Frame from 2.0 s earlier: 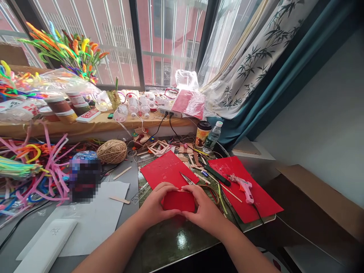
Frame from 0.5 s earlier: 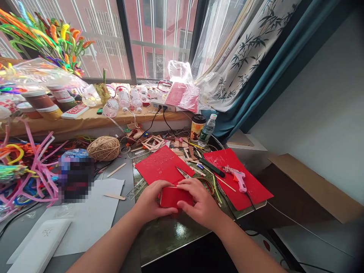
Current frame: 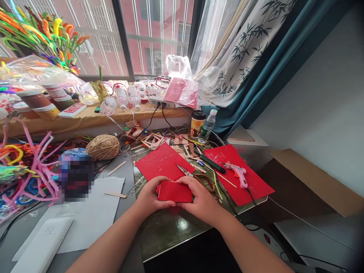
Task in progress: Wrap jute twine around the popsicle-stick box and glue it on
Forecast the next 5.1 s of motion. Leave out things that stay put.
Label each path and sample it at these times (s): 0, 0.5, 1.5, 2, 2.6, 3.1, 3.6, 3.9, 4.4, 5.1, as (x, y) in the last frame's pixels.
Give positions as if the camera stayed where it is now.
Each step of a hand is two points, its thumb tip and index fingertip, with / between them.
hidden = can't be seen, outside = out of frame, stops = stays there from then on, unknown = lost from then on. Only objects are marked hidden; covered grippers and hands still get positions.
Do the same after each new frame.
popsicle-stick box with red base: (175, 192) (175, 184) (174, 183) (175, 193) (163, 175) stops
orange-handled scissors: (195, 177) (195, 177) (195, 177) (195, 177) (194, 181) (195, 179) (193, 176) (197, 177) (205, 177) (194, 184)
left hand: (175, 205)/(169, 181) (176, 199)/(172, 181) (167, 192)/(160, 165) (172, 190)/(170, 176) (158, 170)/(160, 168) stops
right hand: (177, 203)/(177, 183) (185, 195)/(185, 176) (184, 194)/(185, 170) (189, 190)/(180, 175) (201, 187)/(200, 179) (202, 189)/(201, 179) (190, 184)/(195, 179) (190, 183)/(196, 180) (199, 184)/(194, 178) (190, 193)/(198, 184)

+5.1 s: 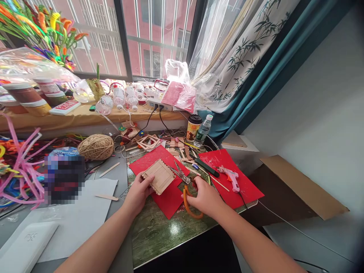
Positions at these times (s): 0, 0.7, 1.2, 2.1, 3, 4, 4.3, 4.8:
popsicle-stick box with red base: (159, 177) (159, 178) (158, 177) (158, 179) (159, 181) (165, 186) stops
left hand: (154, 175)/(152, 171) (155, 176)/(152, 172) (155, 176)/(153, 171) (154, 176)/(153, 173) (155, 177)/(155, 172) (161, 189)/(158, 171) stops
right hand: (184, 196)/(192, 188) (186, 195)/(194, 193) (187, 199)/(196, 197) (187, 198)/(196, 199) (190, 196)/(195, 197) (186, 188)/(182, 182) (183, 186)/(177, 186) (187, 184)/(184, 188)

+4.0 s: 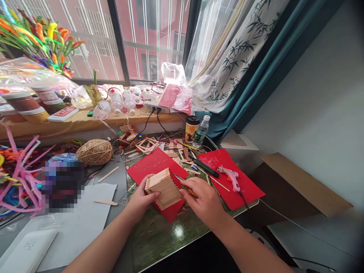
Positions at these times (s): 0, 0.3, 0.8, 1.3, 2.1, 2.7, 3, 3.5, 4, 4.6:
popsicle-stick box with red base: (164, 189) (164, 190) (164, 190) (161, 194) (170, 196) (174, 189) (173, 189) (172, 189) (174, 184) (173, 185)
orange-handled scissors: (187, 187) (185, 184) (187, 185) (189, 186) (201, 191) stops
left hand: (161, 192)/(157, 174) (162, 193)/(157, 176) (162, 194)/(157, 177) (146, 201)/(154, 179) (163, 205)/(161, 182) (168, 210)/(163, 172) (169, 207)/(163, 174) (167, 202)/(162, 175) (169, 206)/(159, 170) (169, 200)/(157, 169)
right hand: (184, 191)/(180, 184) (182, 189)/(176, 189) (186, 186)/(183, 190) (189, 193)/(184, 184) (178, 208)/(177, 182) (183, 204)/(178, 191) (179, 208)/(172, 197) (174, 212)/(169, 200) (188, 192)/(188, 184) (181, 198)/(186, 185)

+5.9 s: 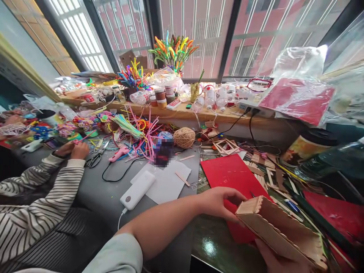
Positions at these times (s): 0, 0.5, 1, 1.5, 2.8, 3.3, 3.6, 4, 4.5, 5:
popsicle-stick box with red base: (279, 231) (281, 225) (277, 227) (269, 222) (235, 173) (240, 182) (219, 161) stops
orange-handled scissors: (330, 254) (330, 254) (330, 254) (330, 254) (339, 272) (288, 222) (251, 192) (261, 187) (264, 190) (252, 187)
left hand: (246, 232)/(250, 204) (247, 224)/(256, 199) (247, 224)/(253, 199) (250, 228)/(255, 201) (230, 181)/(225, 167) (234, 189)/(228, 172) (218, 167)/(217, 162) (213, 161)/(217, 158) (214, 162)/(219, 162) (215, 163)/(219, 162)
right hand: (256, 236)/(262, 231) (257, 233)/(266, 228) (255, 233)/(263, 232) (255, 234)/(271, 222) outside (290, 230)/(285, 220) (254, 198)/(251, 189) (261, 193)/(263, 189) (268, 192)/(271, 187) (257, 197)/(257, 190)

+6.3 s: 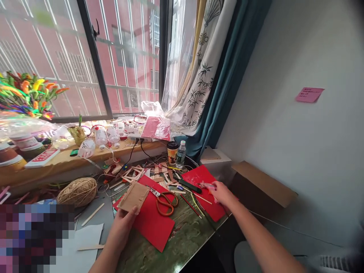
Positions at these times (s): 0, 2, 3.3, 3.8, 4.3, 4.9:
popsicle-stick box with red base: (134, 197) (140, 196) (145, 214) (150, 212) stops
orange-handled scissors: (162, 199) (162, 199) (172, 199) (176, 198) stops
pink hot glue gun: (210, 188) (219, 186) stops
left hand: (138, 203)/(133, 196) (142, 201)/(136, 196) (142, 229)/(137, 213) (147, 229)/(147, 212) (144, 226)/(144, 212) (145, 228)/(143, 215)
right hand: (207, 185)/(208, 185) (221, 193)/(226, 183) (175, 208)/(170, 207) (176, 207)/(171, 202) (174, 210)/(166, 206) (170, 222)/(160, 221)

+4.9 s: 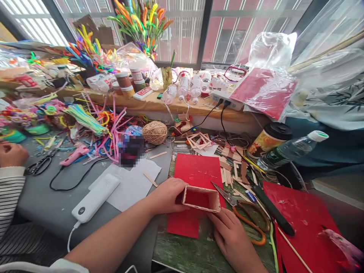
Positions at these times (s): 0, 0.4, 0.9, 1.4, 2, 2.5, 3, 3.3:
popsicle-stick box with red base: (201, 199) (197, 199) (196, 201) (194, 196) (195, 198) (182, 187) (205, 214) (198, 220)
orange-handled scissors: (240, 209) (240, 209) (235, 205) (233, 212) (241, 214) (246, 220) stops
left hand: (189, 208)/(192, 193) (186, 210)/(191, 187) (183, 210)/(187, 196) (184, 207)/(191, 196) (185, 207)/(193, 197) (178, 188)/(178, 174) (189, 220)/(195, 203) (166, 197)/(172, 179)
right hand: (218, 225)/(207, 212) (235, 222)/(233, 210) (245, 220)/(246, 214) (239, 230)/(246, 237) (246, 233)/(243, 225) (214, 233)/(207, 215) (207, 231)/(221, 204) (201, 233)/(206, 214)

